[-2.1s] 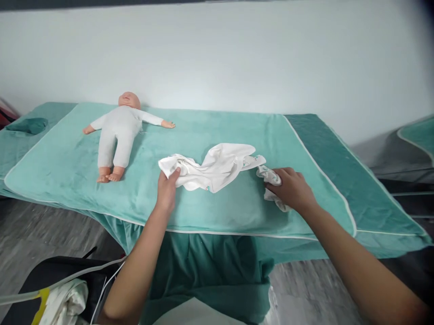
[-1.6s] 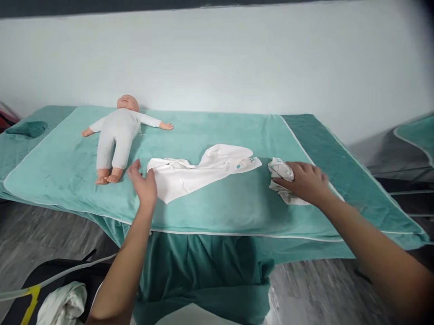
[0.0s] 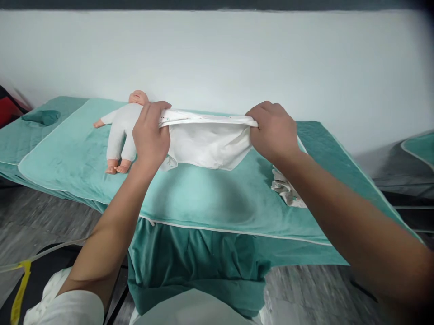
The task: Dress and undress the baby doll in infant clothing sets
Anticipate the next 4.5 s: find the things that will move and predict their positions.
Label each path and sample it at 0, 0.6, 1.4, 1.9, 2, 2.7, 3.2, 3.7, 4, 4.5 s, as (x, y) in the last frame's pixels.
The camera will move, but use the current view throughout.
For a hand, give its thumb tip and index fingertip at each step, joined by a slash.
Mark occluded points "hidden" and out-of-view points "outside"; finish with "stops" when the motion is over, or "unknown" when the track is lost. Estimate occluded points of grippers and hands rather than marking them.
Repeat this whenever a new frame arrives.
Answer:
white printed baby shirt: (207, 140) (215, 166) (207, 154) (207, 150) (207, 151) (206, 150) (206, 148) (206, 146) (207, 147) (210, 147)
left hand: (171, 120)/(168, 108) (170, 141)/(162, 138) (198, 138)/(192, 130) (198, 132)/(193, 127) (199, 133)/(193, 128) (201, 144)/(193, 137) (200, 154)/(197, 149) (199, 161)/(197, 166) stops
right hand: (258, 125)/(245, 122) (260, 143)/(255, 144) (210, 142)/(219, 133) (211, 135)/(219, 124) (210, 136)/(219, 126) (208, 140)/(215, 134) (207, 149)/(213, 141) (207, 167)/(210, 157) (229, 173)/(222, 167) (234, 170)/(229, 172)

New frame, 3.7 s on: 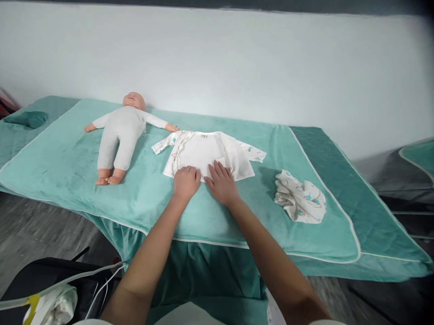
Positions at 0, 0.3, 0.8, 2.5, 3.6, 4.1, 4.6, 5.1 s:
left hand: (198, 171)/(196, 175) (198, 169)/(196, 175) (198, 168)/(195, 175) (197, 168)/(195, 175) (167, 154)/(160, 146) (161, 153)/(152, 141) (159, 156)/(161, 151) (177, 173)/(179, 166)
right hand: (206, 177)/(209, 165) (230, 184)/(223, 176) (235, 180)/(230, 182) (253, 145)/(252, 141) (182, 138)/(182, 135) (180, 141)/(180, 136) (197, 141)/(196, 138) (187, 143)/(192, 138)

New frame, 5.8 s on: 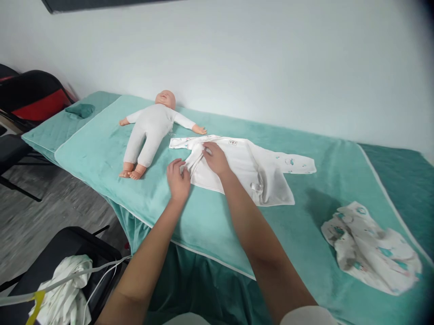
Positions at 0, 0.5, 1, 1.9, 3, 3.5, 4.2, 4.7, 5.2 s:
baby doll: (154, 123) (154, 123) (154, 123) (154, 123) (160, 125) (233, 144) (241, 162) (241, 165) (241, 166)
white printed baby shirt: (237, 170) (241, 171) (239, 169) (228, 167) (203, 162) (203, 162) (203, 162) (207, 168) (207, 168)
left hand: (184, 169)/(186, 164) (185, 170)/(190, 166) (185, 170)/(190, 167) (188, 174)/(194, 169) (151, 124)/(154, 123) unknown
right hand: (205, 151)/(202, 146) (198, 164)/(206, 152) (203, 156)/(210, 146) (233, 161)/(242, 152) (166, 100)/(175, 103) (243, 109)/(252, 101) (204, 140)/(205, 135) (212, 135)/(213, 132) (211, 141)/(216, 141)

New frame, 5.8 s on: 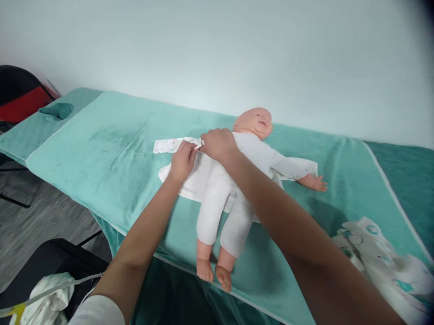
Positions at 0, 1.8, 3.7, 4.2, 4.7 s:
baby doll: (229, 179) (220, 169) (217, 150) (208, 148) (210, 151)
white printed baby shirt: (193, 177) (247, 199) (249, 187) (247, 182) hidden
left hand: (195, 149)/(197, 149) (229, 145)/(230, 148) (266, 151)/(274, 149) (256, 148)/(259, 149) (257, 152)/(259, 140)
right hand: (200, 145)/(205, 146) (238, 156)/(240, 143) (332, 146)/(304, 140) (291, 150)/(289, 161) unknown

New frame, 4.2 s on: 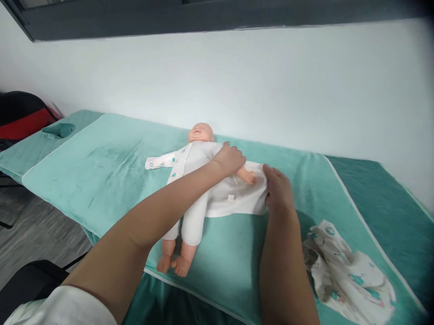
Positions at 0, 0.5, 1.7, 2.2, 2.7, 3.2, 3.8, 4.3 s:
baby doll: (196, 162) (199, 166) (199, 181) (199, 181) (199, 181) (199, 181) (205, 167) (204, 168)
white printed baby shirt: (229, 193) hidden (206, 176) (200, 173) (199, 176) (202, 173) (207, 160) (206, 160)
left hand: (234, 163)/(237, 163) (237, 166)/(238, 156) (193, 169)/(198, 162) (172, 202)/(173, 193) (160, 196)/(163, 194) (182, 172)/(184, 166) (186, 164)/(187, 159) (172, 169)/(168, 160)

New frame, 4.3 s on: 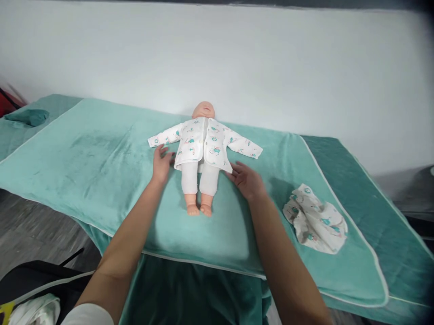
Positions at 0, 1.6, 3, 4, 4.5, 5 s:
white printed baby shirt: (203, 143) (200, 145) (217, 208) stops
white printed baby pants: (315, 219) (278, 199) (155, 153) (145, 227) (176, 209) (188, 198)
left hand: (171, 153)/(165, 145) (174, 171)/(179, 163) (130, 103)/(131, 98) (151, 148)/(159, 152) (167, 165)/(179, 147) (189, 194)/(197, 161)
right hand: (235, 166)/(237, 162) (284, 189)/(286, 179) (177, 135)/(143, 106) (148, 209)/(178, 181) (157, 218)/(173, 190) (205, 157)/(196, 162)

